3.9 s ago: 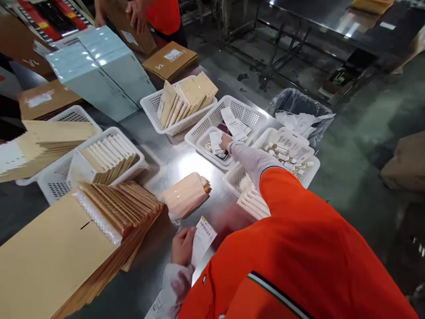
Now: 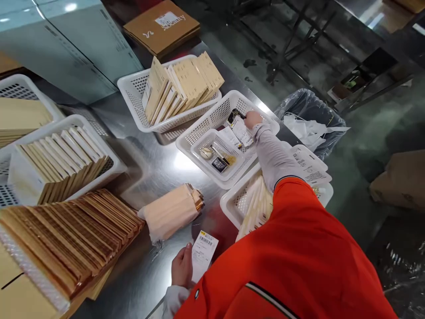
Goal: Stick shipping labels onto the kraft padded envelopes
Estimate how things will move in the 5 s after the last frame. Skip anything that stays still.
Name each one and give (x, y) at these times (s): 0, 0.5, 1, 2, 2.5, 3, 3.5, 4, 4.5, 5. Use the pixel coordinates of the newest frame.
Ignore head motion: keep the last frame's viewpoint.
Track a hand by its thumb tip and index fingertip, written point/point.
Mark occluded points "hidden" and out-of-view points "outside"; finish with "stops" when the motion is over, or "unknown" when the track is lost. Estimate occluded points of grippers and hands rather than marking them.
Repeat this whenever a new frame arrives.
strip of shipping labels: (203, 254) (201, 258) (185, 301) outside outside outside outside outside outside outside
left hand: (195, 240)/(193, 261) (194, 244)/(192, 262) (177, 287)/(176, 300) unknown
right hand: (245, 121)/(245, 119) (241, 129)/(241, 130) (239, 117)/(239, 112) unknown

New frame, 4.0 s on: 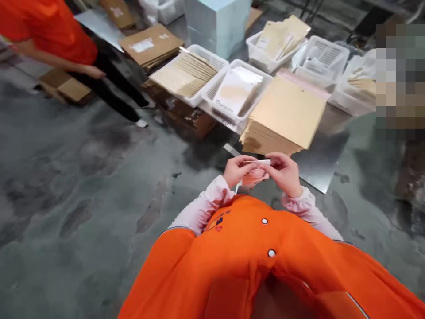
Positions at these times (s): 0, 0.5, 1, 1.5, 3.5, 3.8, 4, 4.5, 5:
strip of shipping labels: (254, 173) (284, 165) (272, 138) (254, 146) (267, 135) (256, 147) (263, 140) (288, 151) (284, 151)
kraft padded envelope: hidden hidden hidden hidden (278, 107) (302, 98) (320, 90) (324, 155) (324, 155)
left hand: (264, 167)/(258, 163) (293, 150)/(278, 155) (272, 157)/(267, 151) (257, 151)/(253, 152) (269, 152)/(261, 153) (259, 161)/(252, 160) (266, 152)/(258, 155) (291, 156)/(276, 161) (289, 136)/(273, 145)
right hand: (259, 165)/(264, 158) (289, 146)/(289, 148) (292, 99)/(294, 101) (284, 115)/(297, 108) (287, 97)/(293, 95) unknown

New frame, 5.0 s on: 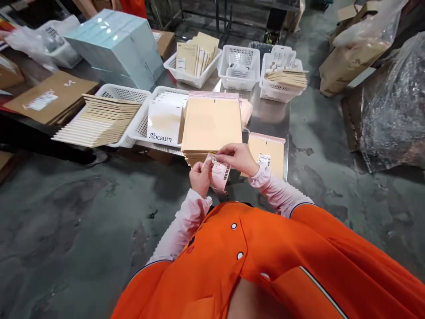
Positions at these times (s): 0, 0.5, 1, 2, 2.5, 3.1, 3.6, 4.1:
strip of shipping labels: (218, 174) (210, 179) (204, 170) (223, 181) (213, 184) (207, 183) (233, 180) (226, 175)
kraft padded envelope: (212, 122) (212, 122) (270, 129) (267, 157) (267, 157) hidden hidden hidden
kraft padded envelope: hidden hidden (211, 123) (211, 123) (211, 123) (271, 151) (268, 157) (268, 157)
left hand: (215, 159)/(207, 170) (215, 190)/(212, 187) (207, 182)/(207, 179) (221, 166)/(213, 174) (218, 195)/(216, 193) (211, 186)/(210, 187) (233, 177)/(225, 176) (226, 168)/(218, 172)
right hand: (213, 154)/(215, 154) (217, 117)/(229, 103) (282, 128)/(289, 125) (216, 161)/(217, 160) (218, 118)/(229, 109) (286, 140)/(295, 137) (230, 178)/(232, 172) (222, 171)/(224, 169)

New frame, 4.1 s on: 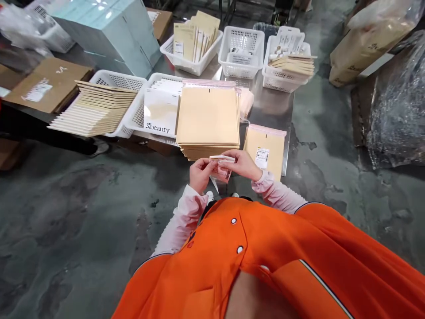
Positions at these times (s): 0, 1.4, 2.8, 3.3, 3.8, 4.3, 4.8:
strip of shipping labels: (221, 168) (199, 157) (212, 150) (209, 163) (220, 158) (217, 163) (215, 168)
kraft padded envelope: (209, 113) (268, 118) (255, 142) (255, 142) hidden hidden hidden
kraft padded envelope: hidden (206, 114) (206, 114) (217, 101) (238, 121) (264, 145) (264, 145)
left hand: (220, 160)/(213, 164) (206, 175)/(204, 176) (218, 161)/(215, 160) (213, 173)/(211, 174) (219, 163)/(221, 171) (216, 151)/(213, 161) (220, 175)/(219, 174)
right hand: (217, 164)/(219, 162) (282, 126)/(288, 122) (207, 108)/(209, 105) (239, 100)/(246, 93) unknown

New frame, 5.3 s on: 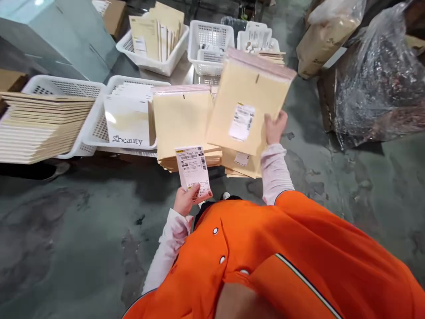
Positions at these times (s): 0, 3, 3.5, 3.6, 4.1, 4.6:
strip of shipping labels: (194, 173) (209, 169) (200, 158) (198, 158) (191, 175) (196, 160)
kraft padded envelope: hidden (184, 123) (184, 123) (184, 123) (189, 120) (245, 147)
left hand: (201, 182)/(200, 181) (211, 168)/(203, 168) (208, 164)/(203, 164) (207, 165)/(203, 164) (197, 190)/(199, 188) (198, 171)/(201, 176)
right hand: (263, 117)/(265, 112) (207, 171)/(205, 165) (189, 130)/(192, 129) (187, 124)/(190, 123) (203, 116)/(213, 104) (239, 145)/(249, 131)

